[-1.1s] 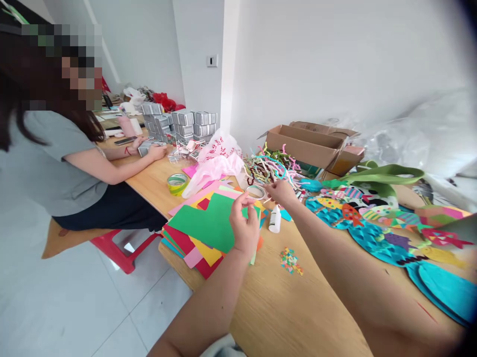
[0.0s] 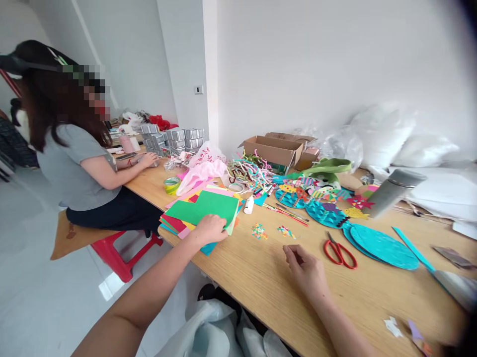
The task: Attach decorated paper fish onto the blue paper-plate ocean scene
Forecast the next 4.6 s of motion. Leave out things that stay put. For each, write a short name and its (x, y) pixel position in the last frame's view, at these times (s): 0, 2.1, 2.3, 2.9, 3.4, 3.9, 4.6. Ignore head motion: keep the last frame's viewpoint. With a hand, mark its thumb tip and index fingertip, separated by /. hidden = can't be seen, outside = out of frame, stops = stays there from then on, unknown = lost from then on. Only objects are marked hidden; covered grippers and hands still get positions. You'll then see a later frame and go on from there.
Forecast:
green paper sheet: (205, 209) (240, 264) (258, 292) (265, 297) (276, 280) (272, 284) (289, 287)
left hand: (223, 231)/(222, 231) (211, 216)/(224, 221) (228, 245)/(229, 231) (231, 255)/(232, 233) (244, 244)/(247, 227) (244, 247)/(244, 235) (281, 244)/(275, 242)
right hand: (284, 248)/(283, 254) (296, 251)/(298, 257) (314, 281)/(318, 296) (317, 290)/(325, 301) (324, 274)/(331, 285) (337, 263)/(347, 276) (305, 199)/(305, 202)

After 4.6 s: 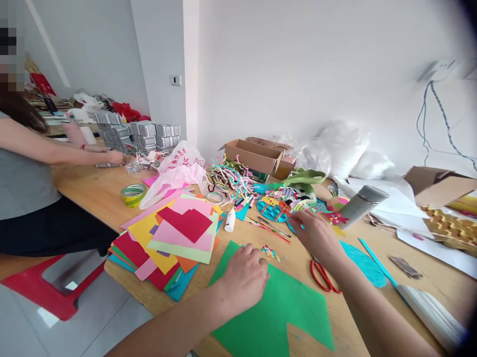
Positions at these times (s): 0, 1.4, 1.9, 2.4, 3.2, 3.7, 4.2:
right hand: (291, 220)/(290, 222) (251, 198)/(250, 193) (256, 198)/(252, 196) unknown

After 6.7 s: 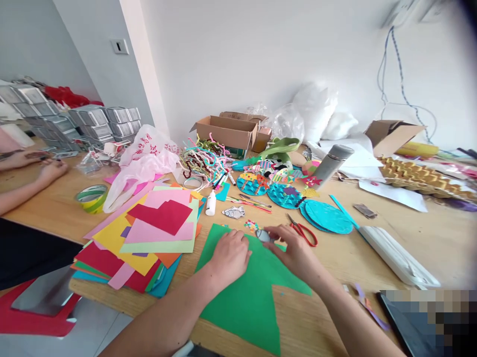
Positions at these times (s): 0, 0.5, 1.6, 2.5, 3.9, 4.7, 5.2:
small white paper fish template: (264, 236) (267, 251) (280, 253) (283, 260) (288, 256) stops
left hand: (249, 251)/(245, 249) (248, 250)/(245, 252) (249, 261)/(245, 256) (287, 281)/(287, 269) (297, 283)/(295, 264) stops
right hand: (265, 240)/(262, 231) (271, 261)/(270, 252) (288, 266)/(284, 252) (306, 238)/(301, 239) (306, 239)/(303, 243) (311, 242)/(311, 244) (302, 253)/(308, 256)

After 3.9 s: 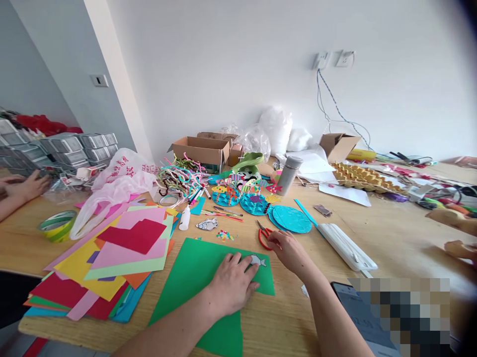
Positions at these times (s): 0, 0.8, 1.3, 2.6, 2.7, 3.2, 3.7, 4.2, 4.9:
slim pen: (225, 210) (225, 210) (225, 210) (225, 210) (224, 210) (240, 220) (282, 234) (279, 232) (282, 235)
right hand: (269, 242)/(268, 246) (275, 244)/(275, 246) (268, 255)/(272, 257) (235, 213)/(233, 215) (235, 212)/(233, 213) (247, 227)/(245, 224) (289, 227)/(295, 231) (289, 227)/(288, 232) (288, 235)/(286, 232)

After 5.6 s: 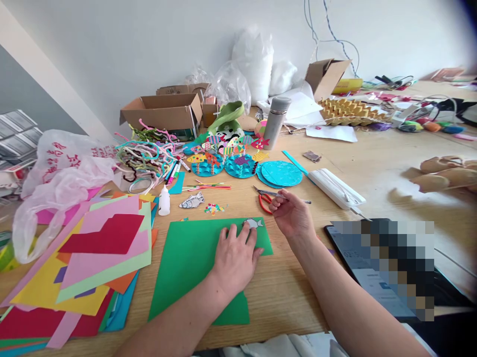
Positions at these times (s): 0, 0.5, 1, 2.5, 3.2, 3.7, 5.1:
slim pen: (284, 197) (286, 198) (286, 198) (286, 199) (280, 210) (278, 211) (289, 207)
right hand: (281, 191)/(282, 194) (281, 193)/(285, 192) (282, 193)/(284, 192) (274, 194)/(274, 191) (266, 203)/(267, 207) (265, 204)/(265, 208) (276, 198)/(273, 203)

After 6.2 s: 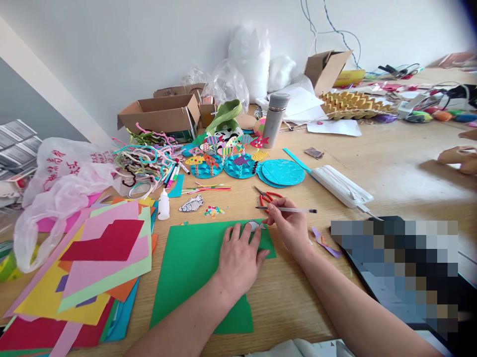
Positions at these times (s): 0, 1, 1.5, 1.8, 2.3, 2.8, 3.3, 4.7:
slim pen: (287, 209) (259, 205) (258, 206) (259, 206) (258, 206) (261, 204) (264, 203) (265, 204)
left hand: (266, 249)/(260, 228) (265, 250)/(256, 229) (267, 251)/(256, 228) (268, 251)/(256, 229) (267, 251)/(257, 229) (267, 250)/(256, 230) (268, 249)/(258, 231) (267, 248)/(258, 238)
right hand: (268, 204)/(270, 208) (248, 213)/(249, 217) (247, 214)/(248, 218) (247, 214)/(248, 218) (248, 214)/(248, 218) (250, 211)/(251, 215) (252, 209)/(254, 213) (256, 207)/(257, 211)

